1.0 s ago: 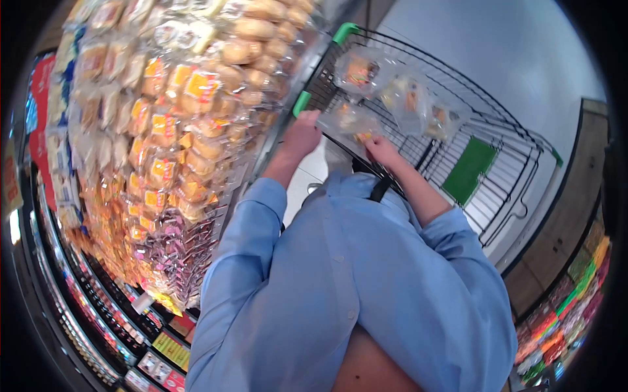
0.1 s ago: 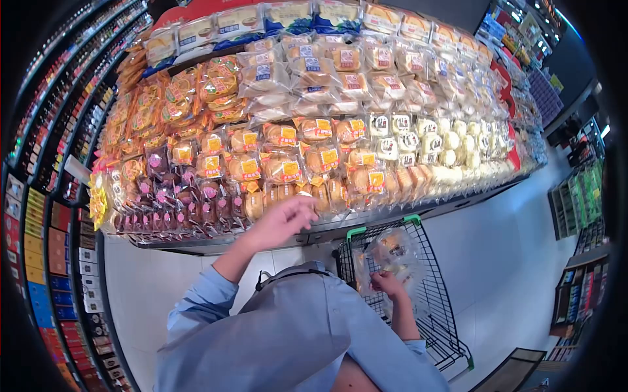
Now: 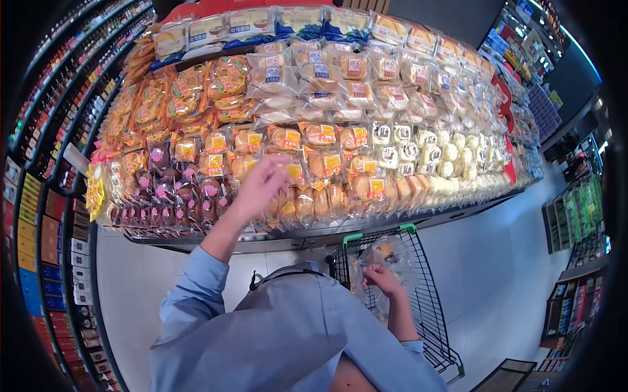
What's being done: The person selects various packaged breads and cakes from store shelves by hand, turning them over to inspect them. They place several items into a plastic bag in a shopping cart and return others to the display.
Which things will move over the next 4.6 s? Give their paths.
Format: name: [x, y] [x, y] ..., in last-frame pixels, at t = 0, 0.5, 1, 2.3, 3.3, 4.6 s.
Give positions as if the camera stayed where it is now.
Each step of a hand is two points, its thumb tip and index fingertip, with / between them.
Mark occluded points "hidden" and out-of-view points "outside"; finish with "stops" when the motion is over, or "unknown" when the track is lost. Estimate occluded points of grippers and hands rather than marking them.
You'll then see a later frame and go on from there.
clear-wrapped pale cake with blue label: [272, 78] [272, 78] [258, 92] [278, 229] [220, 226] [298, 234]
clear-wrapped brown cake with blue label: [320, 75] [320, 75] [320, 75] [320, 75] [317, 100] [414, 292]
left hand: [284, 171]/[288, 163] [250, 95]/[253, 100] [233, 115]/[234, 115] [263, 232]/[273, 213] [209, 231]/[215, 215] [296, 224]/[326, 233]
right hand: [364, 270]/[368, 277] [339, 262]/[339, 264] [345, 259]/[341, 259] [301, 224]/[296, 224] [338, 117]/[337, 120] [409, 281]/[392, 281]

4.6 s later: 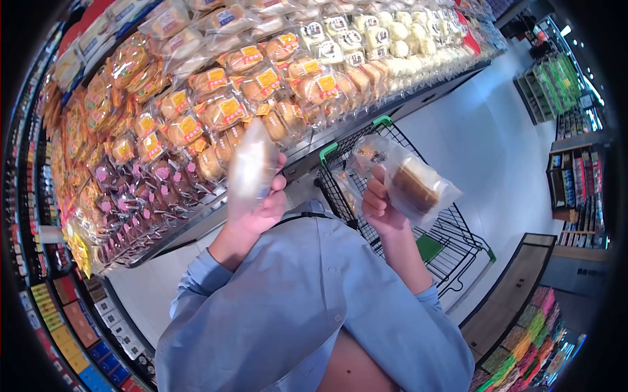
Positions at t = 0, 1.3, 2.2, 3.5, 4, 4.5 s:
clear-wrapped pale cake with blue label: [252, 169] [339, 177] [367, 184] hidden hidden hidden
clear-wrapped brown cake with blue label: [416, 186] [345, 193] [357, 193] hidden hidden hidden
clear plastic bag of pastries: hidden [375, 182] [369, 193] [366, 186] [357, 173] [354, 179]
left hand: [246, 159]/[284, 154] [334, 155]/[341, 164] [373, 169]/[372, 179] [350, 178]/[354, 155] [344, 181]/[345, 159] [330, 192]/[342, 170]
right hand: [405, 174]/[386, 181] [378, 187]/[381, 184] [382, 189]/[373, 190] [384, 198]/[376, 196] [362, 186]/[357, 189] [356, 204]/[357, 199]

